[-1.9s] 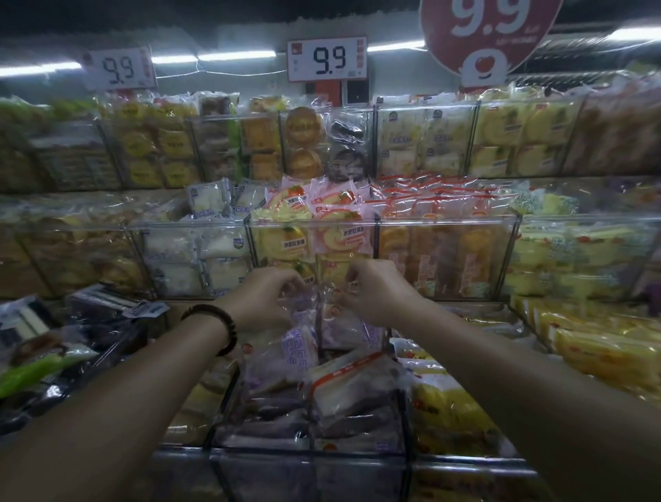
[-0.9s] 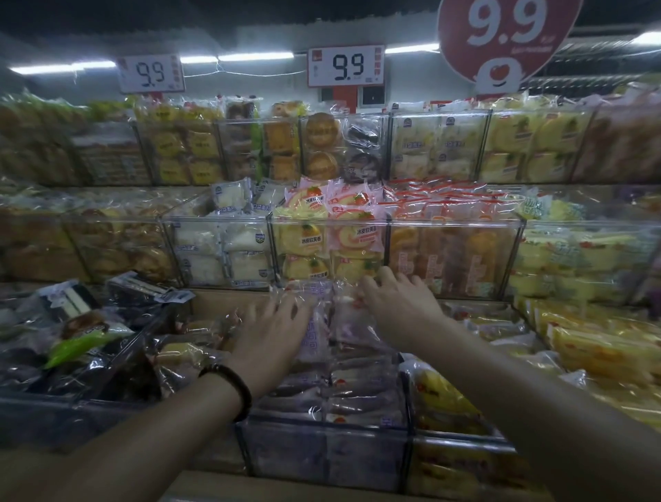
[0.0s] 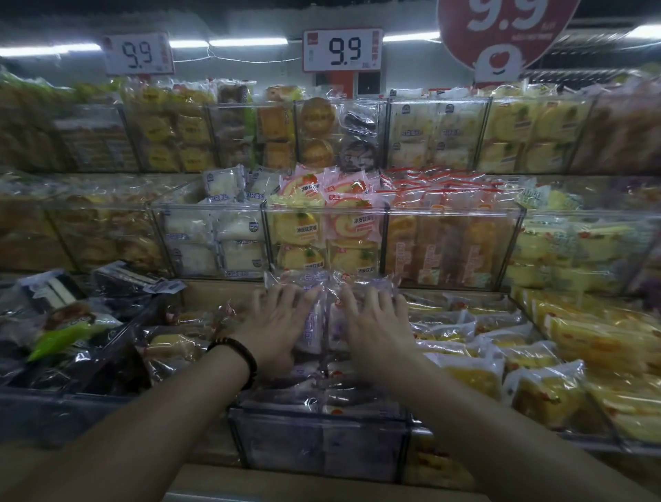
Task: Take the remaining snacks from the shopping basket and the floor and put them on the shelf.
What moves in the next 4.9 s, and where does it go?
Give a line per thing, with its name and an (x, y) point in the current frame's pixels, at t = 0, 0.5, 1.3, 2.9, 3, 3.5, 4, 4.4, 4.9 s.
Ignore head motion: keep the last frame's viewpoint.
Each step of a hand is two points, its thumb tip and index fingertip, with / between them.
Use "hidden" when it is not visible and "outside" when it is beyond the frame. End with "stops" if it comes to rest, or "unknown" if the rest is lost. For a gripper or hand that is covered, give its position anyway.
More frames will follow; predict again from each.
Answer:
clear and lilac bread packet: hidden hidden hidden outside outside outside outside outside (349, 500)
lilac bread packet with red stripe: (339, 326) (340, 326) (364, 314) stops
clear and lilac bread packet: (311, 323) (307, 321) (287, 317) stops
left hand: (298, 352)/(316, 283) (297, 350)/(311, 277) (314, 357)/(311, 341) outside outside outside outside outside outside/(314, 493)
right hand: (349, 325)/(349, 279) (351, 334)/(350, 292) (325, 366)/(339, 318) outside outside outside outside outside outside

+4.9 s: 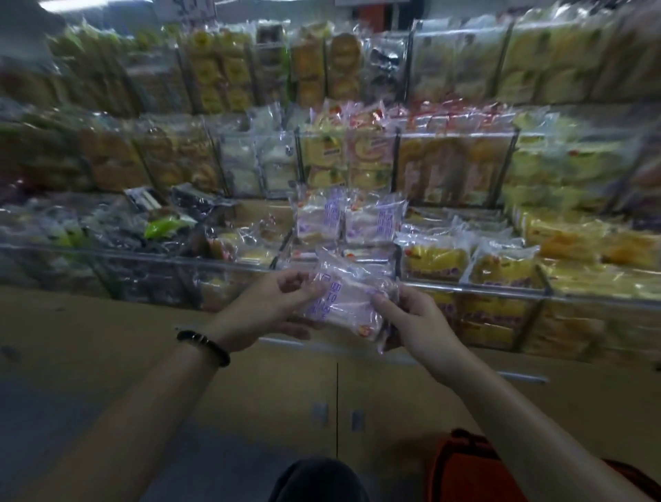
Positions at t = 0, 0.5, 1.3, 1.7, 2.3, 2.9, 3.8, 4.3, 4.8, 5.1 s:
clear and lilac bread packet: (349, 298) (347, 234) (363, 219) (375, 221) (348, 223) stops
left hand: (324, 289)/(327, 284) (336, 223)/(330, 214) (344, 216)/(368, 196) (360, 225)/(380, 204) (425, 193)/(429, 180) (443, 216)/(445, 215) (435, 208)/(438, 208) (439, 206)/(439, 208) (436, 204)/(436, 204) (443, 207)/(436, 202)
right hand: (375, 294)/(373, 308) (359, 247)/(378, 231) (381, 215)/(384, 212) (391, 219)/(398, 222) (453, 205)/(453, 200) (482, 223)/(468, 216) (479, 214)/(479, 212) (464, 224)/(459, 218) (477, 200)/(458, 190) (471, 205)/(459, 202)

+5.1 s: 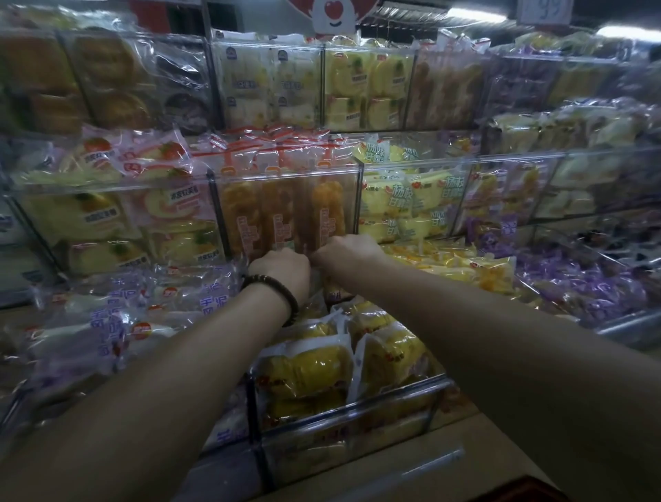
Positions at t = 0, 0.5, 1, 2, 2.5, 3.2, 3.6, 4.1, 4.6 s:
left hand: (300, 274)/(290, 266) (285, 276)/(290, 276) (319, 305)/(312, 300) (292, 289)/(310, 302) (297, 291)/(306, 289) (323, 331)/(325, 316) (325, 329)/(332, 320) (292, 315)/(310, 307) (288, 312)/(312, 296)
right hand: (333, 263)/(319, 260) (345, 285)/(333, 277) (354, 314)/(333, 304) (348, 294)/(333, 273) (350, 310)/(327, 278) (380, 320)/(359, 305) (365, 328)/(340, 310) (370, 302)/(360, 291) (368, 304)/(358, 301)

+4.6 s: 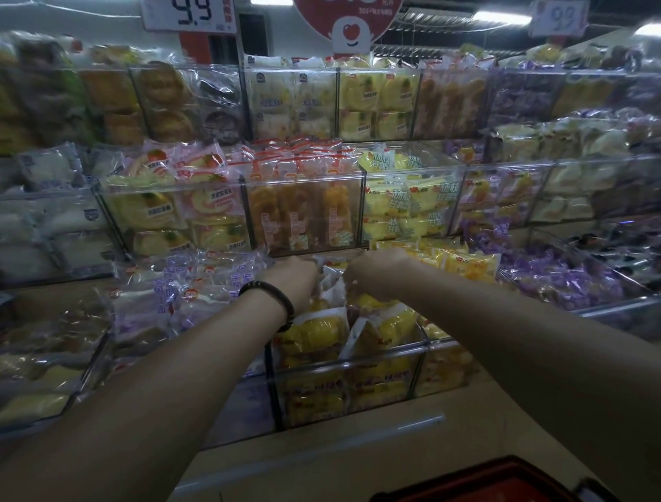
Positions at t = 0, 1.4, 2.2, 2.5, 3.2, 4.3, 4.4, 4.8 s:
white-edged yellow cake packet: (312, 333) (312, 333) (315, 323) (316, 325) (319, 326) (328, 333) hidden hidden
white-edged yellow cake packet: (382, 329) (382, 329) (367, 311) (362, 321) (363, 306) (375, 327) stops
left hand: (298, 289)/(318, 278) (325, 292)/(321, 270) (321, 334)/(327, 308) (323, 328)/(326, 306) (320, 317)/(328, 314) (398, 253)/(396, 247) (415, 245)/(410, 240) (411, 233)/(414, 235)
right hand: (364, 286)/(356, 284) (374, 283)/(354, 272) (385, 307)/(358, 277) (364, 343)/(350, 297) (361, 336)/(352, 289) (431, 273)/(421, 264) (456, 263)/(445, 256) (463, 239)/(454, 235)

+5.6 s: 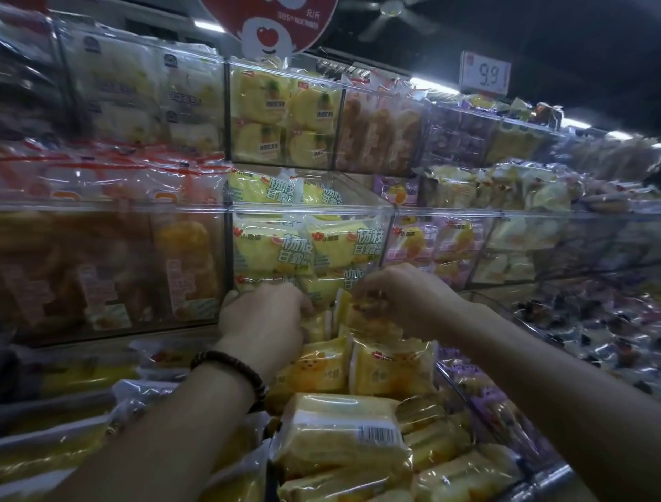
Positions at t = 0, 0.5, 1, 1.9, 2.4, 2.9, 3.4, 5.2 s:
yellow cake packet with barcode: (341, 433) (341, 433) (341, 433) (341, 433) (339, 431) (352, 379) (335, 371) hidden
yellow-orange cake packet: (393, 367) (393, 367) (393, 367) (393, 367) (395, 366) (395, 352) (387, 349) (392, 373)
left hand: (306, 326)/(312, 301) (315, 331)/(315, 310) (341, 373)/(338, 338) (323, 360)/(315, 338) (382, 438)/(377, 379) (343, 387)/(348, 364) (311, 347)/(320, 343) (471, 346)/(452, 322)
right hand: (365, 309)/(351, 295) (356, 325)/(340, 313) (382, 341)/(361, 330) (363, 338)/(344, 333) (382, 367)/(371, 349) (392, 367)/(369, 331) (396, 349)/(376, 318) (492, 359)/(494, 345)

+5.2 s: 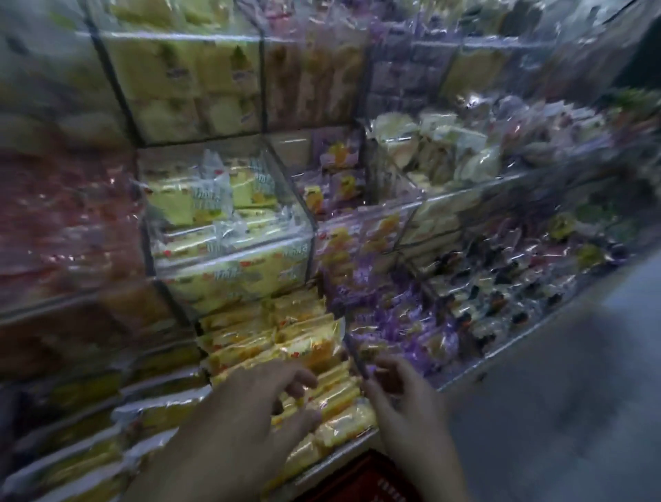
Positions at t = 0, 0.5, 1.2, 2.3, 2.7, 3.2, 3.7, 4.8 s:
purple pastry packet: hidden hidden hidden (355, 264) (391, 258) (443, 246) (447, 234) (448, 235)
left hand: (326, 415)/(323, 389) (356, 379)/(335, 361) (406, 325)/(379, 324) (349, 268)/(343, 257) (366, 268)/(364, 250) (360, 288)/(363, 279) (364, 297)/(359, 279) (355, 297)/(348, 300)
right hand: (362, 380)/(367, 368) (502, 394)/(490, 375) (489, 340)/(482, 331) (375, 273)/(371, 263) (389, 259)/(406, 245) (449, 243)/(460, 239) (449, 247)/(464, 224) (396, 284)/(376, 273)

